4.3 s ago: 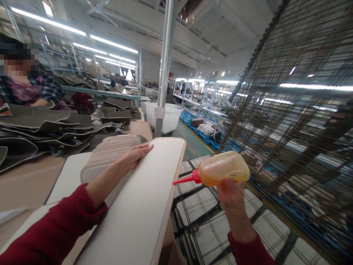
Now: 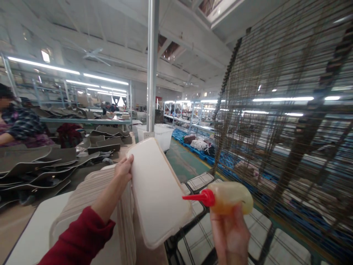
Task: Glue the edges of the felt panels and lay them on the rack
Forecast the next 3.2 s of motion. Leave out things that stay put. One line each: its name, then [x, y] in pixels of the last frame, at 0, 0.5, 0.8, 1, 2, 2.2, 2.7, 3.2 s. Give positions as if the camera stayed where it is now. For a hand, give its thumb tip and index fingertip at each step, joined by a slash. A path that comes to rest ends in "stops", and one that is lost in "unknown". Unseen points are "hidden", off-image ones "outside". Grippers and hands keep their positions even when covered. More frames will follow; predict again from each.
white felt panel: [158, 189] [153, 202] [156, 211] [154, 214] [150, 214] [151, 214] [148, 215] [148, 207]
glue bottle with red nozzle: [227, 199] [239, 163] [241, 166] [242, 168] [225, 180] [223, 183] [219, 191] [218, 196]
left hand: [137, 155]/[137, 155] [154, 166]/[155, 159] [157, 173]/[160, 165] [158, 175]/[160, 167] [157, 168]/[157, 164] [155, 165]/[156, 162] [149, 161]/[152, 159] [146, 158]/[149, 160]
right hand: [235, 200]/[232, 190] [247, 165]/[246, 157] [248, 171]/[246, 159] [248, 174]/[243, 161] [229, 184]/[226, 169] [228, 188]/[222, 169] [224, 196]/[218, 174] [224, 203]/[215, 179]

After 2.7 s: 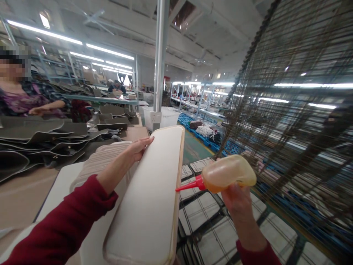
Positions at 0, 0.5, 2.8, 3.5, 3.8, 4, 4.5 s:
white felt panel: [153, 188] [154, 181] [184, 165] [160, 171] [147, 173] [118, 184] [107, 191]
glue bottle with red nozzle: [227, 174] [225, 179] [208, 183] [190, 189] [191, 193] [224, 186] [215, 160]
left hand: [156, 140]/[158, 139] [153, 137]/[155, 139] [159, 163]/[158, 157] [165, 152]/[167, 137] [159, 157]/[163, 150] [137, 156]/[149, 141] unknown
right hand: [234, 179]/[228, 158] [232, 185]/[224, 163] [220, 184]/[212, 177] [202, 187]/[191, 180] [205, 192]/[193, 182] [235, 191]/[224, 174] [222, 165]/[219, 144]

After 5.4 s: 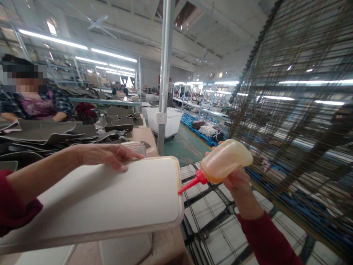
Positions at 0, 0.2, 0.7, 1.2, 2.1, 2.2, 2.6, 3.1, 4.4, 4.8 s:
white felt panel: [105, 200] [104, 200] [101, 199] [98, 203] [104, 206] [103, 206] [99, 207] [92, 208] [97, 205] [101, 201]
glue bottle with red nozzle: [225, 161] [225, 163] [225, 165] [226, 167] [205, 172] [203, 171] [191, 170] [181, 173] [171, 179] [171, 181]
left hand: [126, 164]/[143, 158] [126, 168]/[144, 160] [125, 170]/[144, 162] [119, 169]/[136, 159] [109, 179]/[127, 163] [108, 180]/[125, 165] [101, 183]/[117, 166] [92, 184]/[108, 165] [97, 170]/[111, 156] [101, 164]/[112, 152]
right hand: [232, 166]/[223, 144] [235, 169]/[223, 146] [233, 171]/[224, 148] [234, 174]/[227, 149] [206, 175]/[212, 160] [203, 173]/[210, 159] [191, 172]/[198, 161] [180, 175]/[186, 166] [168, 185]/[180, 161] [169, 188]/[177, 162]

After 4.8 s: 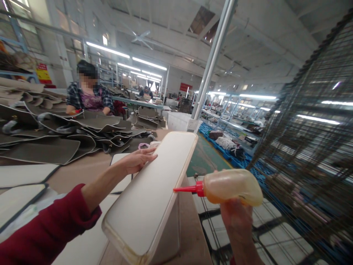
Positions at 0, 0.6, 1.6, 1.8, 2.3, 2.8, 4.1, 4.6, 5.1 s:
white felt panel: [156, 190] [161, 178] [163, 162] [160, 168] [160, 176] [159, 172] [143, 216] [143, 214] [151, 200]
glue bottle with red nozzle: [231, 188] [232, 192] [232, 200] [246, 178] [247, 153] [233, 183] [240, 156] [248, 164] [240, 176]
left hand: [160, 158]/[162, 149] [164, 151]/[166, 144] [161, 143]/[162, 136] [161, 145]/[161, 137] [160, 160]/[157, 146] [155, 160]/[151, 147] [141, 196]/[152, 180] [140, 195]/[154, 179] unknown
right hand: [235, 193]/[233, 171] [234, 198]/[232, 176] [242, 206]/[230, 180] [258, 182]/[247, 166] [250, 155]/[258, 148] [241, 187]/[236, 168] [253, 168]/[240, 135] [259, 176]/[248, 143] [250, 185]/[240, 158]

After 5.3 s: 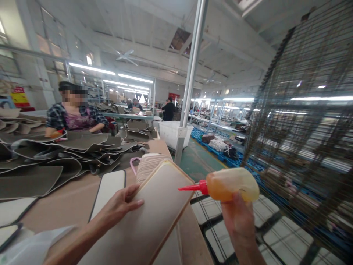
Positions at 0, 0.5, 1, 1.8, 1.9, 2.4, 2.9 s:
white felt panel: [146, 215] [162, 208] [168, 209] [164, 207] [163, 208] [172, 199] [185, 201]
glue bottle with red nozzle: [231, 185] [218, 196] [210, 187] [206, 206] [205, 210] [218, 205] [236, 195]
left hand: [146, 201]/[149, 192] [154, 203]/[150, 195] [160, 205]/[155, 196] [163, 189]/[163, 178] [164, 186]/[164, 174] [174, 179]/[174, 168] [188, 180]/[189, 172]
right hand: [236, 187]/[234, 172] [224, 193]/[219, 191] [215, 186]/[211, 183] unknown

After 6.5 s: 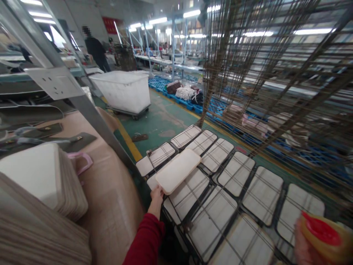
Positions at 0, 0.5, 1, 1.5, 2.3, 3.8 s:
white felt panel: [178, 171] [177, 161] [214, 147] [236, 177] [242, 185] [190, 128]
glue bottle with red nozzle: [328, 240] [308, 214] [288, 188] [269, 163] [260, 159] hidden
left hand: [159, 181]/[159, 182] [163, 176]/[160, 172] [184, 153]/[182, 148] [207, 169]/[204, 159] [205, 174]/[202, 161] [179, 133]/[179, 133]

